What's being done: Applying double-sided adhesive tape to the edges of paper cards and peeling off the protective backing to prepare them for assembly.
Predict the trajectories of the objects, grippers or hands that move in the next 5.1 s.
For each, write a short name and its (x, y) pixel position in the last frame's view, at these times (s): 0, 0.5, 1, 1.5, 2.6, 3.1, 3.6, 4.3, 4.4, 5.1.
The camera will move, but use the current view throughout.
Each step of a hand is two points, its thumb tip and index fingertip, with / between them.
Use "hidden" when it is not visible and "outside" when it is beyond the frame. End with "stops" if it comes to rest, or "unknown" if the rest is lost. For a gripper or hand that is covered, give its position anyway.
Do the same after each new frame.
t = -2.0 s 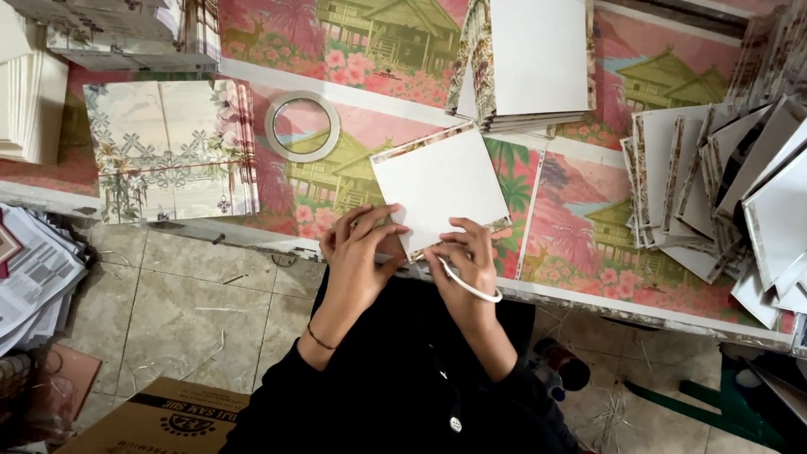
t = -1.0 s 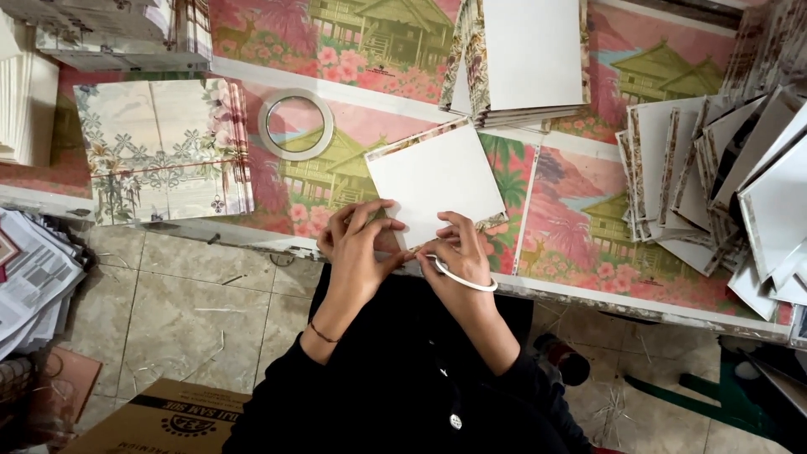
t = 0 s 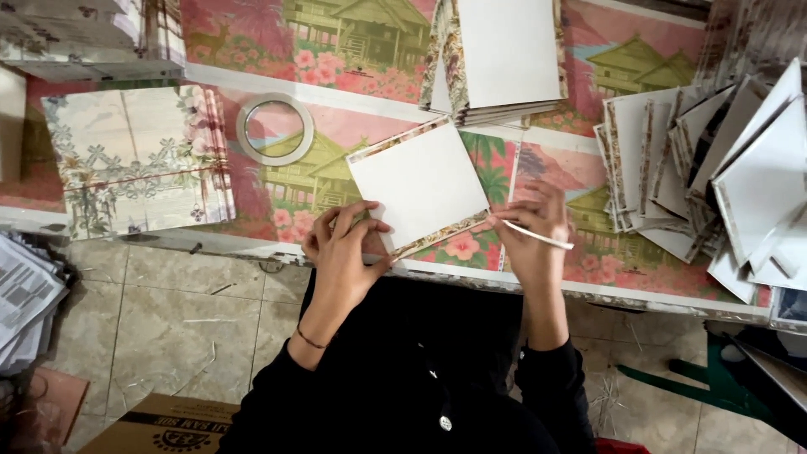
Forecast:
white card with floral edges: (419, 187) (420, 189) (397, 192) (394, 191) (393, 197) (393, 242) (433, 248) outside outside outside
white card with floral edges: (508, 45) (508, 45) (508, 45) (508, 45) (508, 45) (508, 45) (508, 45) (508, 45) (510, 47) (448, 189)
thin, nearly empty tape roll: (537, 235) (534, 232) (504, 246) (495, 239) hidden hidden hidden outside (791, 283) (513, 270)
left hand: (393, 263)/(383, 234) (392, 266)/(382, 235) (358, 249)/(355, 214) (438, 235)/(442, 203) (452, 238)/(437, 194) (427, 265)/(431, 232) (450, 284)/(458, 271) (481, 133)/(482, 84) (495, 122)/(489, 68) (421, 259)/(414, 226)
right hand: (490, 217)/(497, 217) (494, 217)/(504, 214) (465, 230)/(471, 232) (468, 227)/(471, 229) (475, 248)/(480, 246) unknown

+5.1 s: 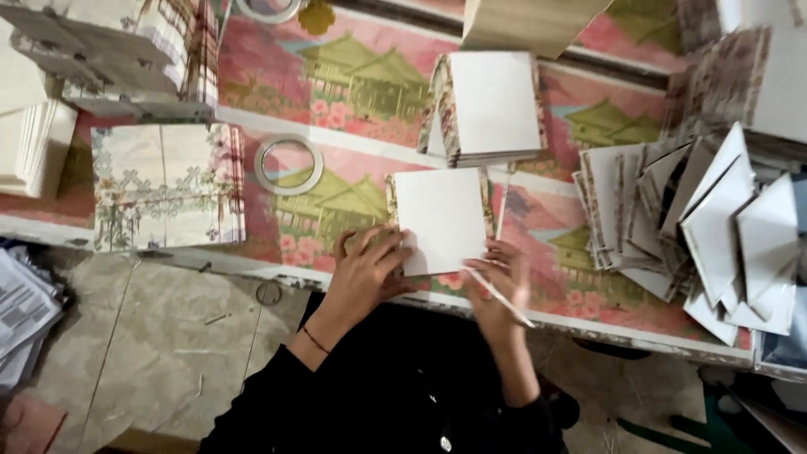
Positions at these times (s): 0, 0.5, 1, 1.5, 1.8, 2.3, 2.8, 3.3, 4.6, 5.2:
white card with floral edges: (441, 221) (440, 219) (440, 219) (442, 220) (441, 220) (444, 223) (441, 241) (435, 225) stops
thin, nearly empty tape roll: (499, 296) (447, 294) (443, 292) (543, 284) (540, 282) (525, 290) (462, 314) (440, 314) (475, 291) (536, 278)
left hand: (414, 285)/(409, 254) (393, 263)/(389, 262) (399, 271)/(393, 263) (399, 273)/(388, 261) (401, 272)/(386, 261) (390, 272)/(384, 252) (409, 294)/(404, 274) (398, 269)/(393, 257) (405, 280)/(399, 260) (401, 282)/(395, 261)
right hand: (465, 273)/(466, 260) (408, 277)/(412, 275) (407, 278)/(407, 274) (495, 266)/(507, 264) (491, 265)/(503, 263) (497, 269)/(488, 247) (423, 299)/(428, 301) (411, 294)/(404, 278) (434, 274)/(439, 271) (496, 263)/(510, 261)

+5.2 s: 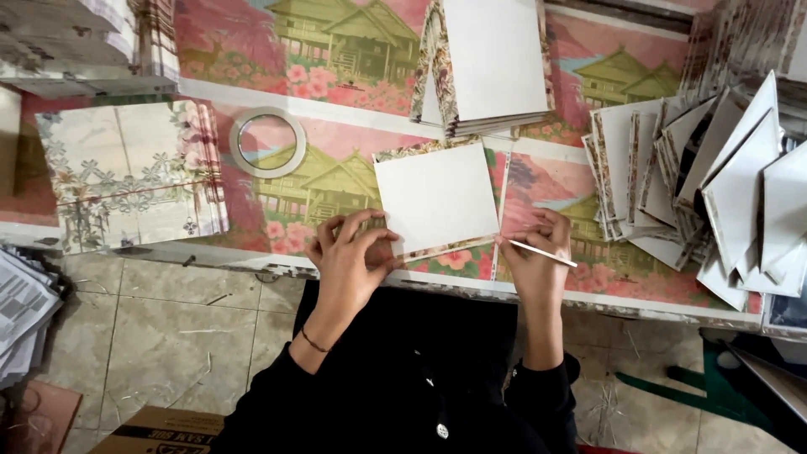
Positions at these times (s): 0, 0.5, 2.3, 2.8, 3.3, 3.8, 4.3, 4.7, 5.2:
white card with floral edges: (436, 199) (433, 210) (451, 208) (454, 206) (450, 210) (463, 212) stops
thin, nearly empty tape roll: (541, 253) (496, 289) (452, 282) (454, 281) (452, 284) (454, 282) (418, 260) (422, 258) (436, 253)
loose heap of floral-edged cards: (696, 183) (696, 183) (696, 183) (696, 183) (696, 183) (696, 183) (696, 183) (703, 182) (725, 189)
left hand: (398, 264)/(391, 243) (358, 239)/(350, 220) unknown
right hand: (498, 239)/(513, 236) (461, 281)/(466, 279) (421, 269)/(430, 273) (424, 264)/(427, 267) (415, 271)/(420, 270) (413, 274)/(407, 255) (505, 200)/(510, 179) (589, 175)/(632, 124) (732, 163)/(778, 78)

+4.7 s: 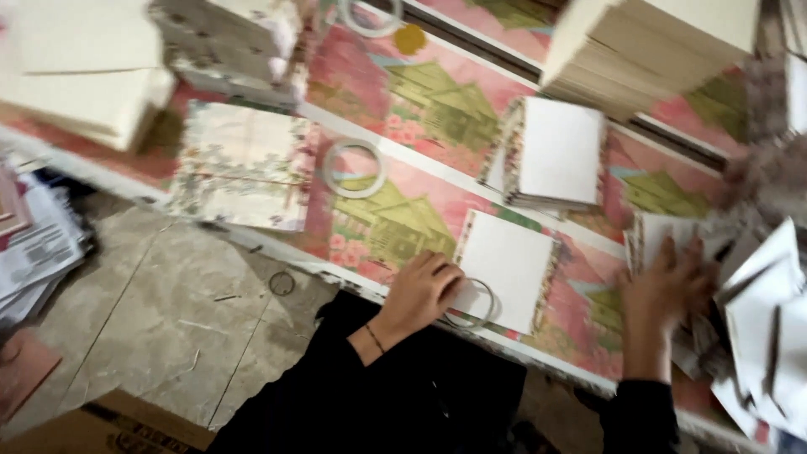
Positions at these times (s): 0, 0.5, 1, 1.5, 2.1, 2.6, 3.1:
thin, nearly empty tape roll: (468, 303) (478, 302) (481, 303) stops
loose heap of floral-edged cards: (725, 303) (743, 313) (747, 315) (765, 319) (775, 320) (764, 331) (760, 334)
left hand: (464, 282)/(459, 279) (471, 282)/(471, 277) (475, 281)/(471, 279) (480, 284)/(476, 278) (480, 283)/(476, 278) (479, 283)/(474, 277) (473, 285)/(470, 282)
right hand: (621, 271)/(668, 236) (755, 290)/(802, 229) (650, 288)/(672, 262) (775, 316)/(748, 273) (793, 324)/(764, 281) (652, 305)/(675, 288) (650, 304)/(663, 284)

